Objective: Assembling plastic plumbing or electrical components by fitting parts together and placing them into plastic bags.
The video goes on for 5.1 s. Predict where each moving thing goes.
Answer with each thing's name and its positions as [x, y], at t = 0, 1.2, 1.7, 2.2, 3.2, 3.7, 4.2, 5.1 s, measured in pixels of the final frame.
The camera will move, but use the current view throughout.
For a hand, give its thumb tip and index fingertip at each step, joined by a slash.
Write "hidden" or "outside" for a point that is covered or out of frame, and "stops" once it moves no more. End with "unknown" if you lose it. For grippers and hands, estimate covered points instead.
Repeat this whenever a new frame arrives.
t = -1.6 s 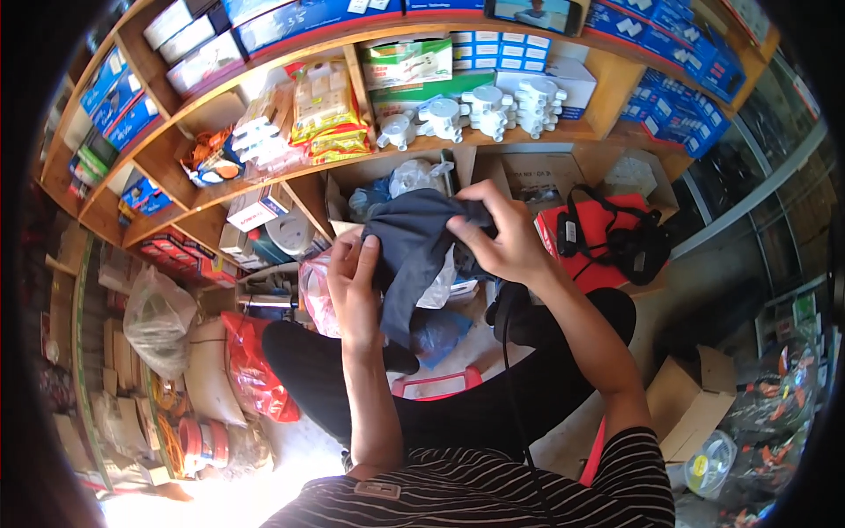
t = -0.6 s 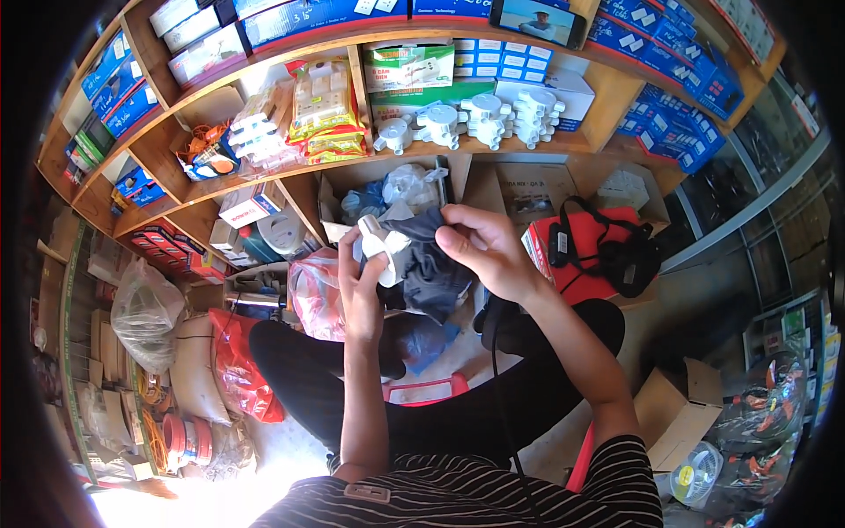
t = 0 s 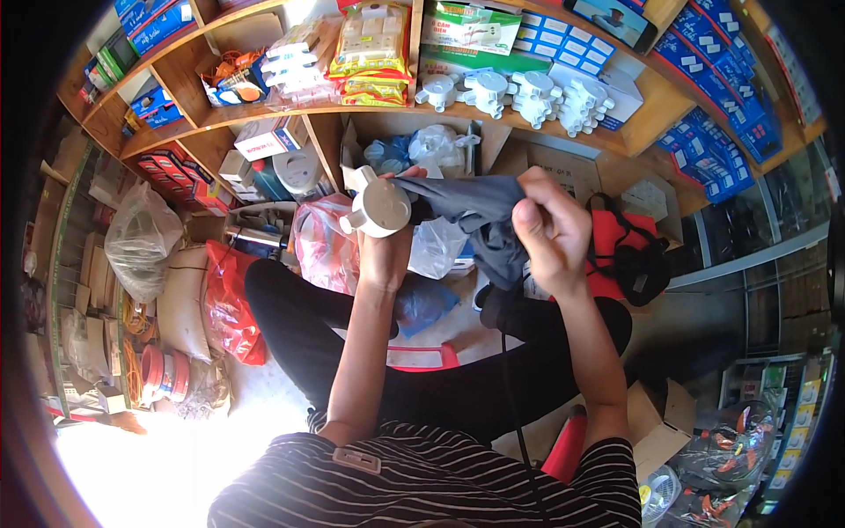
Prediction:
dark grey cloth: [486, 218] [452, 190] [455, 182] [431, 202] [442, 225] [447, 197] [410, 216] [438, 223]
white round plastic junction box: [380, 207] [420, 200] [455, 235] [402, 198] [430, 234] [442, 250] [393, 244] [435, 256]
left hand: [379, 194]/[395, 174] [400, 202]/[416, 167] [403, 200]/[451, 183] [394, 190]/[431, 186] [400, 199]/[447, 197] [406, 202]/[434, 194] [383, 212]/[405, 197] [411, 203]/[429, 212]
right hand: [516, 202]/[510, 202] [438, 235]/[440, 214] [463, 217]/[466, 176] [425, 258]/[433, 226] [425, 244]/[453, 237] [449, 211]/[448, 184] [396, 291]/[414, 202] [432, 247]/[441, 213]

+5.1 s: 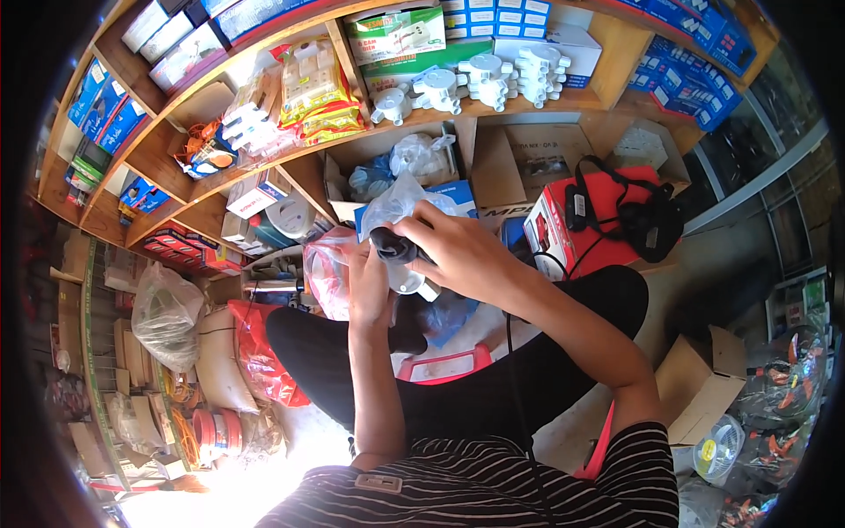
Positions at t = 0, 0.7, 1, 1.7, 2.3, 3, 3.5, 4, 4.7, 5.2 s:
dark grey cloth: [395, 246] [438, 288] [426, 263] [474, 125] [473, 214] [621, 175] [622, 206] stops
white round plastic junction box: [407, 276] [384, 228] [387, 228] [502, 56] [542, 58] stops
clear plastic bag: [399, 209] [399, 209] [399, 209] [417, 233] [427, 227] [409, 223] [409, 223] [411, 227] [444, 221] [417, 206]
left hand: [379, 229]/[400, 231] [361, 217]/[368, 211] [389, 223]/[382, 202] [391, 246]/[395, 242] [406, 264]/[403, 256] [355, 256]/[355, 252] [372, 225]/[356, 216] [359, 208]/[364, 215] [408, 234]/[387, 205] [343, 184]/[347, 171]
right hand: [405, 267]/[404, 232] [401, 253]/[416, 255] [413, 234]/[425, 242] [484, 63]/[511, 66] [487, 149]/[497, 152] [619, 133]/[623, 131] [509, 147]/[516, 147] [441, 238]/[437, 213] [436, 162]/[424, 163] [486, 147]/[495, 134]

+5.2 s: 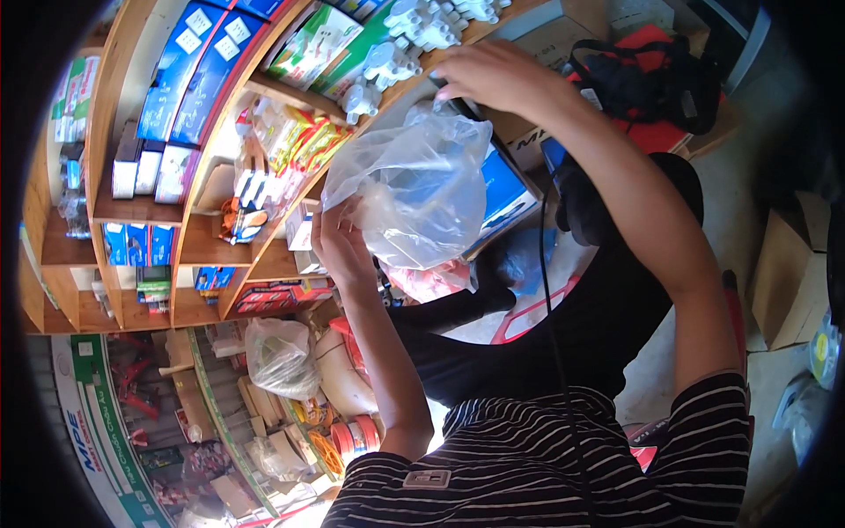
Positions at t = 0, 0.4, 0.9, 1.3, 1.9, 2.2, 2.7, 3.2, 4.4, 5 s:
clear plastic bag: [412, 185] [416, 210] [406, 209] [387, 193] [452, 201] [457, 204] [433, 186] [432, 200] [435, 199] [446, 196]
left hand: [332, 202]/[334, 189] [329, 213]/[341, 192] [322, 233]/[329, 204] [326, 219]/[300, 222] [451, 221]/[426, 222] [450, 204]/[457, 232] [383, 261]/[389, 238] [346, 263]/[347, 251] [368, 245]/[373, 237] [368, 230]/[381, 212]
right hand: [434, 100]/[440, 81] [439, 205]/[394, 154] [387, 182]/[405, 180] [362, 80]/[345, 182] [354, 151]/[356, 186] [355, 163]/[353, 192] [432, 39]/[434, 62] [451, 68]/[474, 77] [450, 96]/[472, 95] [460, 2]/outside

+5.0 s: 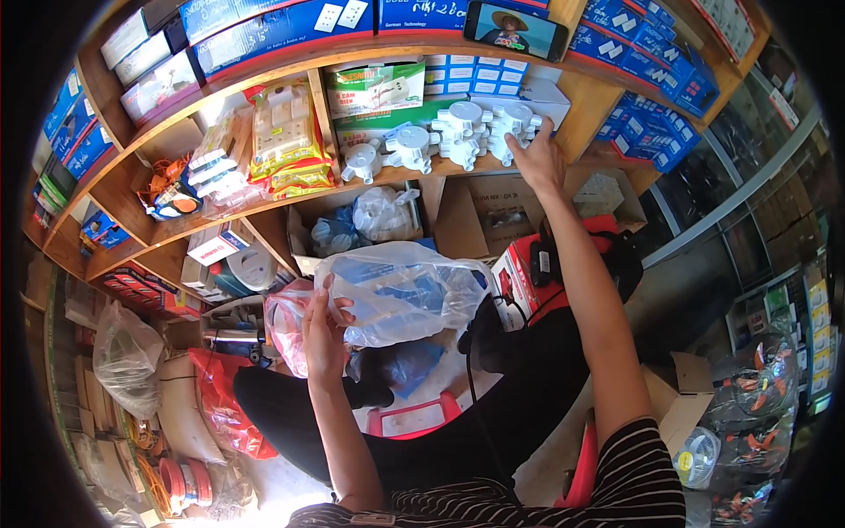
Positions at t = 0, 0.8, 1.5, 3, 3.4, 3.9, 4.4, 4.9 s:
white round plastic junction box: [516, 116] [512, 117] [469, 181] [353, 306] stops
white round plastic junction box: hidden hidden hidden hidden hidden hidden [358, 314] [395, 305]
clear plastic bag: [401, 293] [389, 291] [394, 293] [370, 287] [373, 296] [361, 300] [370, 296] [361, 299]
left hand: [320, 292]/[333, 278] [315, 291]/[336, 279] [341, 292]/[345, 278] [301, 286]/[311, 284] [293, 304]/[310, 299] [296, 302]/[301, 289] [311, 307]/[315, 309] [273, 305]/[276, 303]
right hand: [509, 139]/[545, 122] [511, 128]/[527, 128] [501, 183]/[492, 193] [635, 313]/[627, 312] [594, 305]/[585, 303] [594, 346]/[589, 349] [374, 322]/[379, 324] [422, 300]/[418, 286]

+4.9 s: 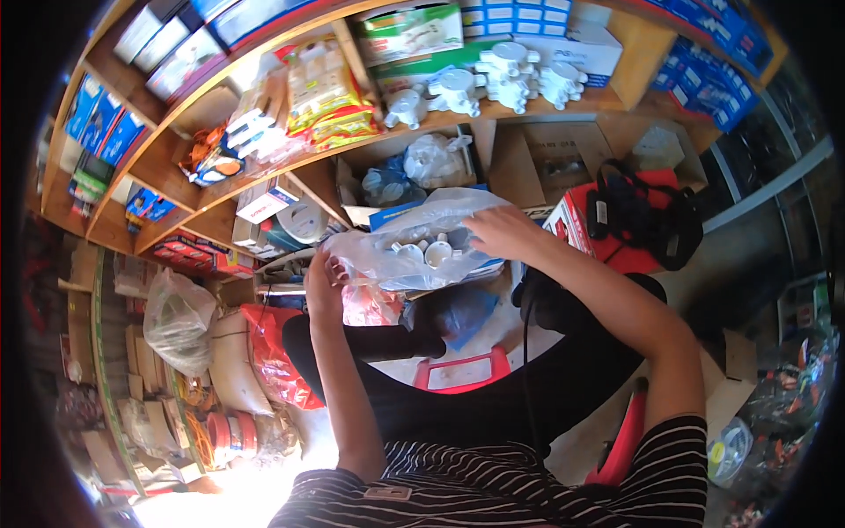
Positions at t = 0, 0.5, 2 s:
clear plastic bag: [416, 243] [437, 236] [473, 224]
left hand: [324, 250]/[328, 248] [404, 243]/[405, 240] [421, 242]/[434, 240]
right hand: [479, 245]/[476, 231] [484, 222]/[492, 214] [510, 64]/[515, 77]

